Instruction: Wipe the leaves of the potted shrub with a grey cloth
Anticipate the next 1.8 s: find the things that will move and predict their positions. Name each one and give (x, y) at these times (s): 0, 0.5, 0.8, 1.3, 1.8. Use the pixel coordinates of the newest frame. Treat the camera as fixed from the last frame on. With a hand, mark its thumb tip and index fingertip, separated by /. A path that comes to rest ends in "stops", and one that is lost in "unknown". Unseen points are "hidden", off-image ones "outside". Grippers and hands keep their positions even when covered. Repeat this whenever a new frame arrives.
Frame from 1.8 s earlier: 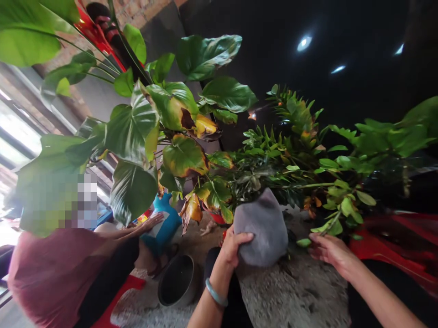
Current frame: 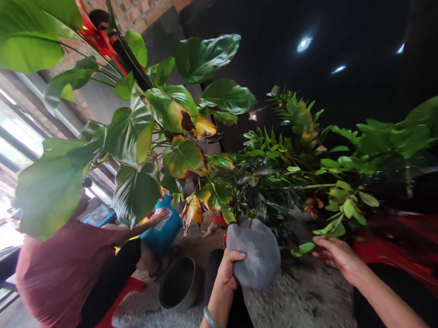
grey cloth with yellow-green underside: (254, 253) (248, 229) (242, 221) (278, 232) (298, 238)
left hand: (240, 255)/(237, 245) (243, 233)/(242, 231) (228, 223)/(226, 215) (266, 232)/(263, 226) (291, 236)/(284, 224)
right hand: (308, 241)/(315, 239) (308, 240)/(314, 238) (309, 240)/(315, 239) (310, 238)/(318, 239) (312, 240)/(323, 244)

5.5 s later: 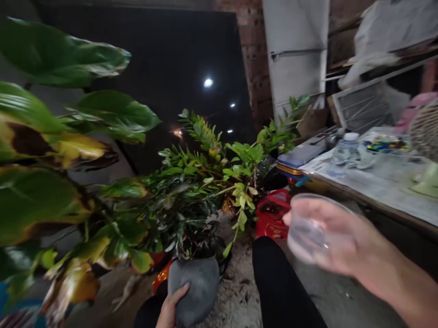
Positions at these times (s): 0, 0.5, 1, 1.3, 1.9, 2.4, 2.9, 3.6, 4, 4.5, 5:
grey cloth with yellow-green underside: (194, 288) (196, 287) (197, 287) (186, 240) (189, 204) (195, 195) (192, 198) (205, 220) (186, 198) (185, 204) (184, 215)
right hand: (313, 236)/(300, 201) (346, 173)/(358, 170) (291, 228)/(290, 223) (233, 245)/(235, 243) (228, 227)/(226, 219) (227, 227)/(227, 226) (229, 226)/(230, 225) (229, 225)/(230, 223) (229, 224)/(229, 223) (229, 223)/(229, 223) (232, 223)/(231, 221)

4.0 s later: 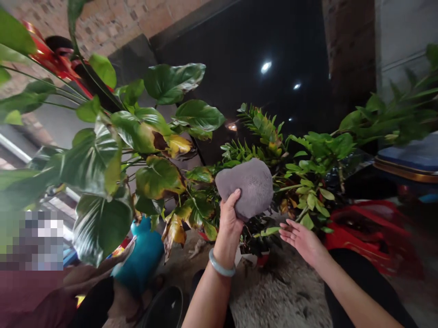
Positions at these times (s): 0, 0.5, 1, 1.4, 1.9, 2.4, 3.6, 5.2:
grey cloth with yellow-green underside: (246, 188) (245, 193) (244, 203) (275, 268) (277, 269) (251, 245) (227, 251) (204, 238)
left hand: (239, 193)/(236, 191) (239, 197)/(238, 195) (235, 205)/(236, 202) (254, 248)/(254, 242) (259, 252)/(257, 245) (242, 251)/(239, 245) (217, 252)/(220, 250) (193, 241)/(194, 233)

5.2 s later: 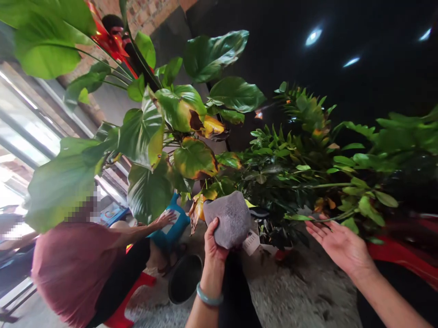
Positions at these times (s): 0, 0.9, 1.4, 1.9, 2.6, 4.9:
grey cloth with yellow-green underside: (229, 219) (247, 236) (259, 245) (269, 219) (308, 240) hidden
left hand: (219, 219)/(219, 213) (235, 232)/(236, 226) (248, 241)/(250, 236) (260, 223)/(261, 220) (292, 228)/(291, 223) unknown

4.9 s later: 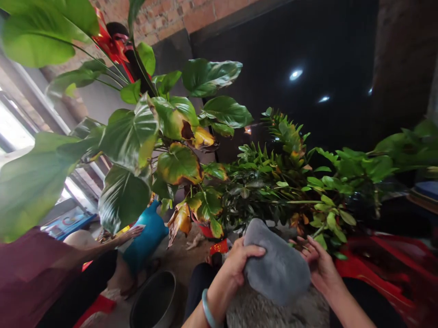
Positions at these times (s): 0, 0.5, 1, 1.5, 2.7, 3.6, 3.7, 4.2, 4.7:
grey cloth with yellow-green underside: hidden (261, 243) (259, 249) (223, 218) (226, 237) (224, 217) (219, 204) (245, 204) (278, 222)

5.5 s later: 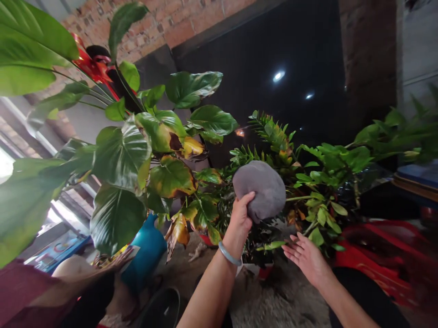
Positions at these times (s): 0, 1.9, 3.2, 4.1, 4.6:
grey cloth with yellow-green underside: (260, 190) hidden (213, 216) (274, 250) (269, 285)

